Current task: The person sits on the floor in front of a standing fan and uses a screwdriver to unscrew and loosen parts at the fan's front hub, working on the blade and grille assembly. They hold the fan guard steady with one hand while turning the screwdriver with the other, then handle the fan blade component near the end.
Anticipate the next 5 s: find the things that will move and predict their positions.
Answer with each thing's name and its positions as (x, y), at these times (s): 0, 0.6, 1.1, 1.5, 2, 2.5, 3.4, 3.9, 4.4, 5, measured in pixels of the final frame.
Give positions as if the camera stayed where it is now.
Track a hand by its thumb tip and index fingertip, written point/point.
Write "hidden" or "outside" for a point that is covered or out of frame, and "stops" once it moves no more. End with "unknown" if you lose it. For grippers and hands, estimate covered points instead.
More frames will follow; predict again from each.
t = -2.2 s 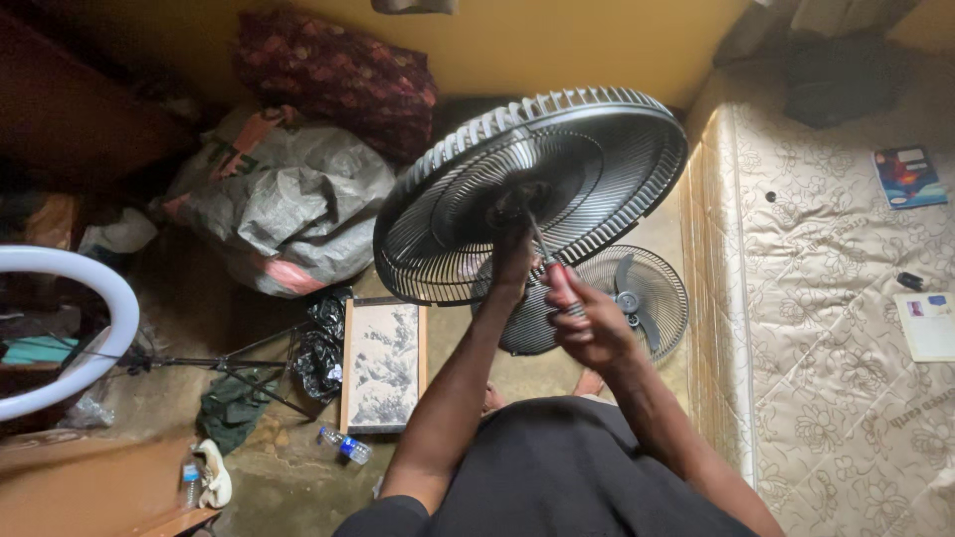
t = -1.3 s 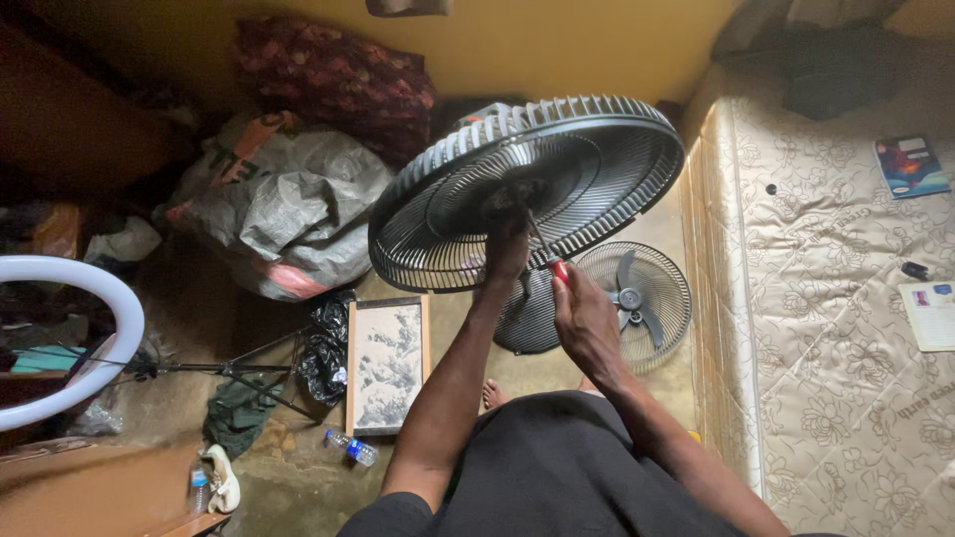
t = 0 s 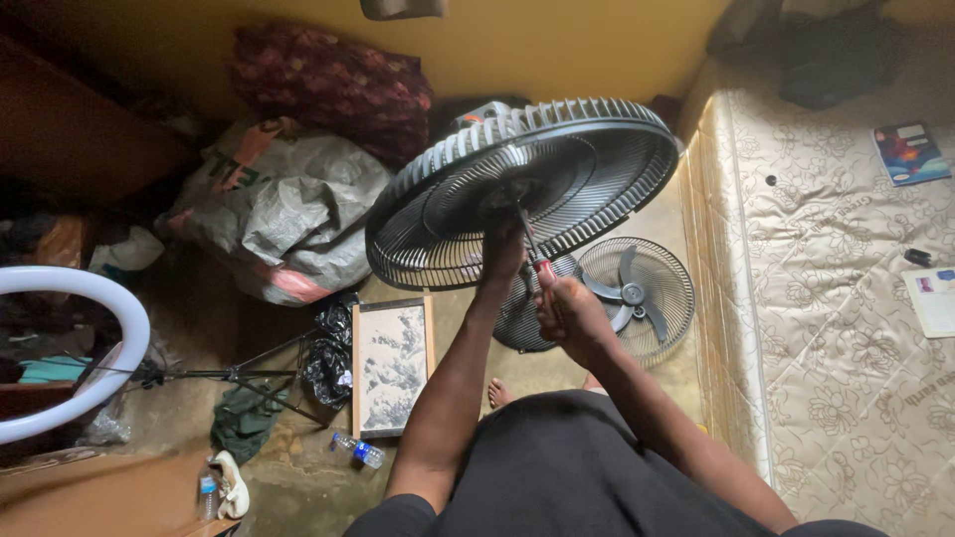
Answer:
right hand: (548, 269)/(544, 297) (545, 282)/(553, 291) (545, 280)/(549, 288) (564, 269)/(540, 288) (566, 269)/(539, 285) (561, 273)/(549, 289) (565, 273)/(553, 280) (559, 275)/(568, 269) (546, 290)/(561, 284) (554, 292)/(542, 302)

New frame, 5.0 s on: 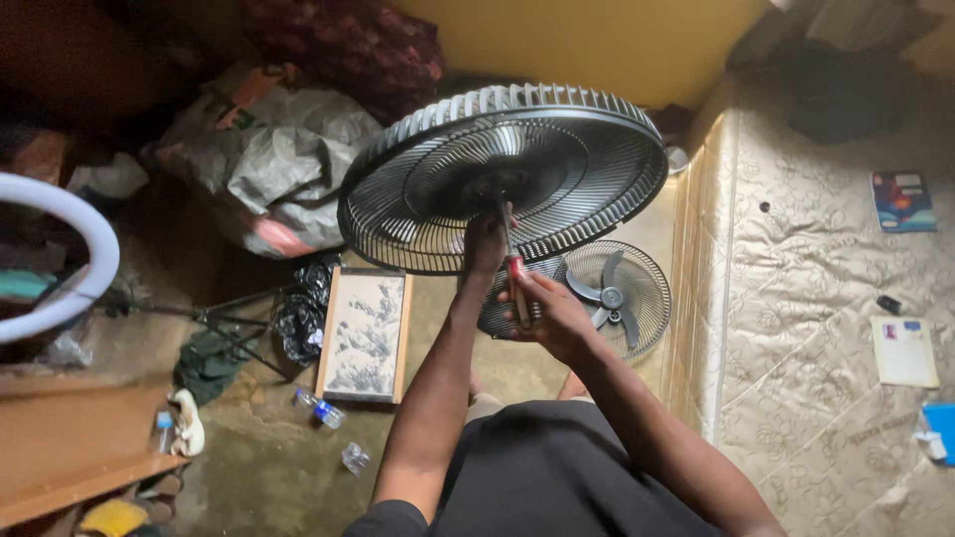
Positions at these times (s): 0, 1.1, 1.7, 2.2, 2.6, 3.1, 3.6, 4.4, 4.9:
red-handled screwdriver: (513, 260) (525, 233) (527, 236) (530, 239) (526, 238) (534, 251) (590, 282) (575, 271) (578, 269)
left hand: (510, 207)/(513, 227) (519, 206)/(526, 227) (516, 208)/(538, 223) (519, 215)/(535, 229) (518, 224)/(535, 230) (526, 229)/(541, 240) (522, 261)/(540, 244) (534, 269)/(554, 267) (546, 286)/(558, 286)
right hand: (529, 281)/(515, 289) (541, 252)/(511, 254) (542, 254)/(529, 260) (536, 247)/(524, 266) (546, 250)/(518, 255) (542, 268)/(524, 273) (552, 307)/(566, 305) (555, 284)/(563, 282) (558, 291)/(568, 285)

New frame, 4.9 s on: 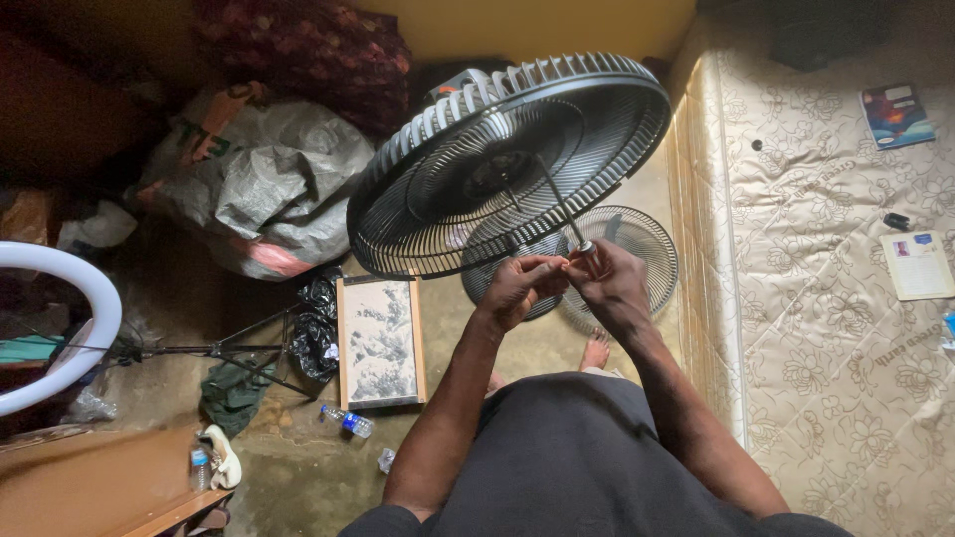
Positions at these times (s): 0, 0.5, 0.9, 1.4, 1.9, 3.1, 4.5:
red-handled screwdriver: (582, 240) (597, 262) (600, 277) (613, 283) (615, 281) (582, 233) (584, 205)
standing fan head with black rear guard: (504, 167) (504, 167) (504, 167) (504, 167) (504, 167) (514, 180) (497, 195)
left hand: (552, 262)/(564, 261) (510, 237)/(518, 230) (502, 233)/(510, 224) (515, 250)/(520, 247) (516, 239)/(525, 234) (522, 196)/(534, 210) (521, 200)/(526, 211)
right hand: (566, 266)/(575, 258) (603, 294)/(598, 250) (616, 311)/(605, 266) (648, 319)/(629, 282) (635, 312)/(631, 276) (579, 253)/(587, 235) (607, 214)/(602, 228)

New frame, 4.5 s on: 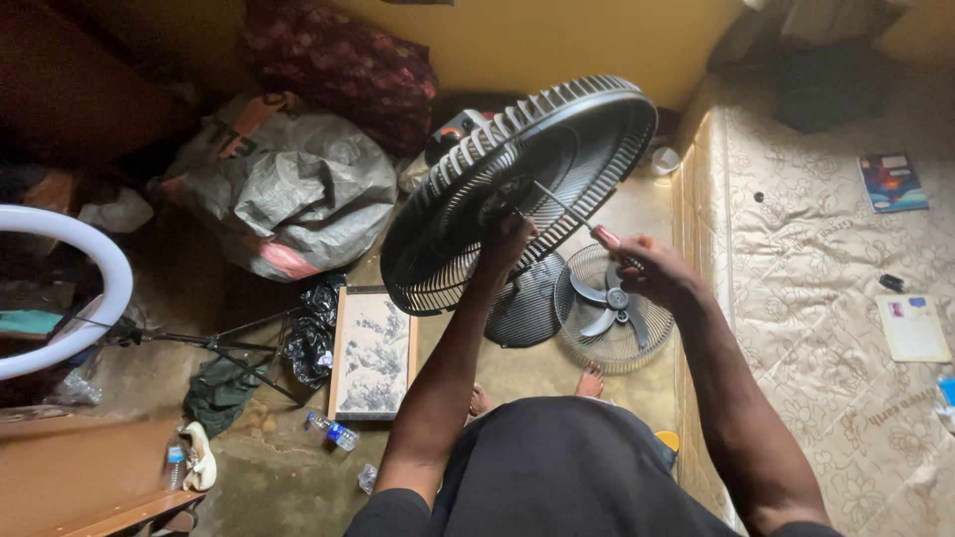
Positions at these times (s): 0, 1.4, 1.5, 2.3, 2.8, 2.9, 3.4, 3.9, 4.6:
red-handled screwdriver: (591, 230) (579, 244) (585, 242) (574, 249) (567, 254) (574, 250) (573, 244) (582, 209) (577, 198)
standing fan head with black rear guard: (515, 195) (506, 199) (511, 200) (502, 202) (507, 199) (508, 200) (511, 195) (512, 177) (499, 168)
left hand: (531, 221)/(535, 232) (524, 227)/(521, 238) (527, 228)/(520, 241) (519, 233)/(516, 228) (523, 229)/(518, 228) (524, 230)/(517, 228) (549, 241)/(567, 243) (579, 200)/(586, 206) (579, 189)/(582, 193)
right hand: (612, 240)/(606, 253) (588, 275)/(613, 264) (600, 266)/(605, 266) (584, 263)/(586, 257) (571, 283)/(587, 280) (576, 278)/(583, 274) (591, 247)/(561, 262) (602, 239)/(616, 228) (615, 225)/(622, 225)

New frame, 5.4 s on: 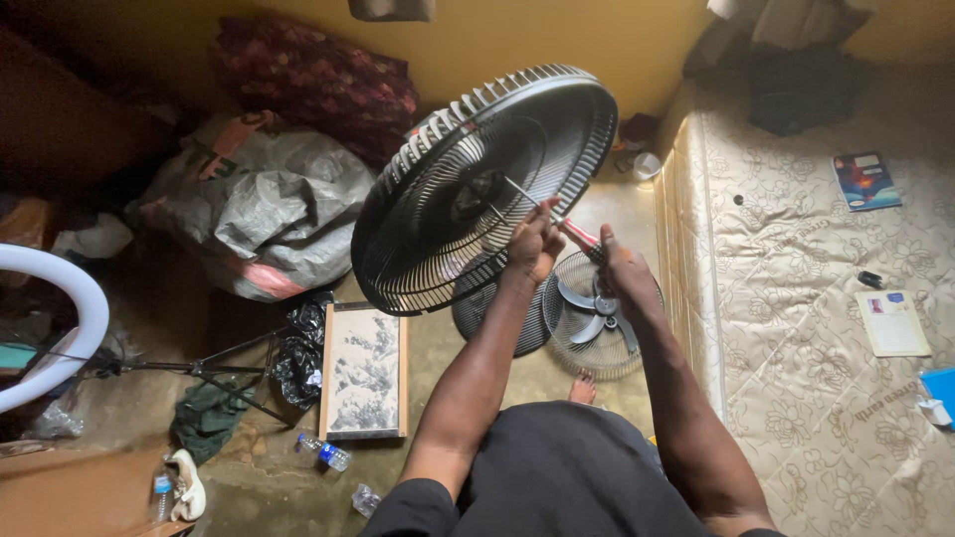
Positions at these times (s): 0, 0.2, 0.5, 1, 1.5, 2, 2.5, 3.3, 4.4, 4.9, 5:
red-handled screwdriver: (557, 219) (568, 214) (563, 218) (563, 221) (558, 218) (565, 270) stops
standing fan head with black rear guard: (482, 189) (482, 189) (482, 189) (482, 189) (482, 189) (502, 206) (513, 208) (511, 210) stops
left hand: (543, 200)/(556, 199) (553, 199)/(561, 201) (544, 194)/(556, 198) (542, 196)/(554, 199) (526, 193)/(539, 199) (528, 229)/(537, 234) (517, 216)/(528, 235) (514, 218)/(524, 240) stops
right hand: (606, 227)/(603, 261) (611, 239)/(618, 238) (605, 235)/(621, 233) (614, 229)/(621, 252) (597, 250)/(612, 236) (582, 295)/(594, 290) (584, 289)/(587, 270) stops

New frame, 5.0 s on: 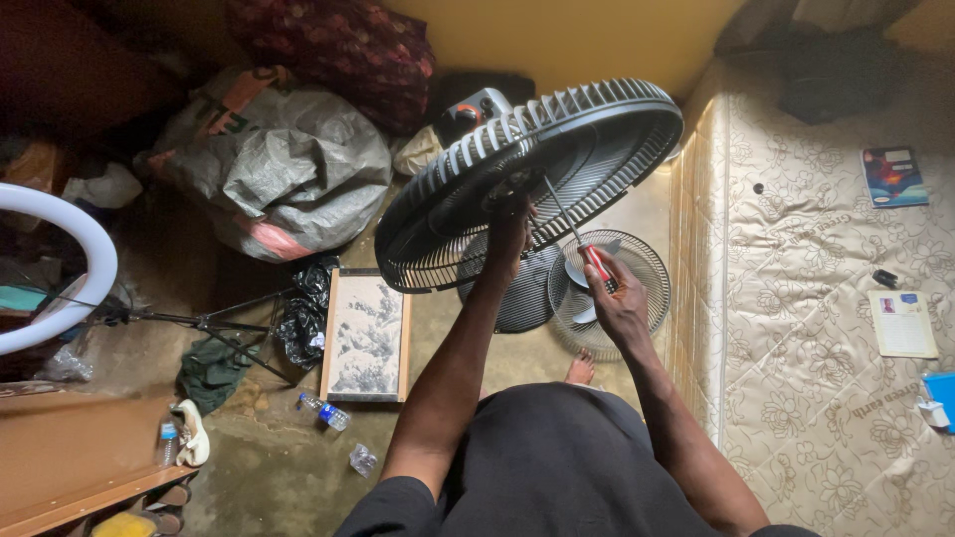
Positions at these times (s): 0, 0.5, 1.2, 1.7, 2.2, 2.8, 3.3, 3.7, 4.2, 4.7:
red-handled screwdriver: (582, 246) (582, 241) (582, 237) (590, 228) (588, 233) (588, 237) (559, 252) (577, 253) (566, 257) (567, 291)
left hand: (528, 195)/(532, 216) (524, 194)/(529, 216) (523, 196)/(528, 219) (521, 198)/(528, 219) (523, 199)/(530, 201) (523, 211)/(520, 214) (515, 205)/(519, 181) (524, 213)/(521, 209) (525, 205)/(527, 196) (513, 272)/(514, 248)
right hand: (587, 269)/(594, 251) (586, 270)/(594, 244) (594, 255)/(593, 250) (607, 257)/(623, 245) (605, 265)/(623, 256) (626, 252)/(606, 262) (579, 273)/(549, 277) (583, 277)/(593, 277) (576, 281)/(565, 295) (545, 311)/(548, 308)

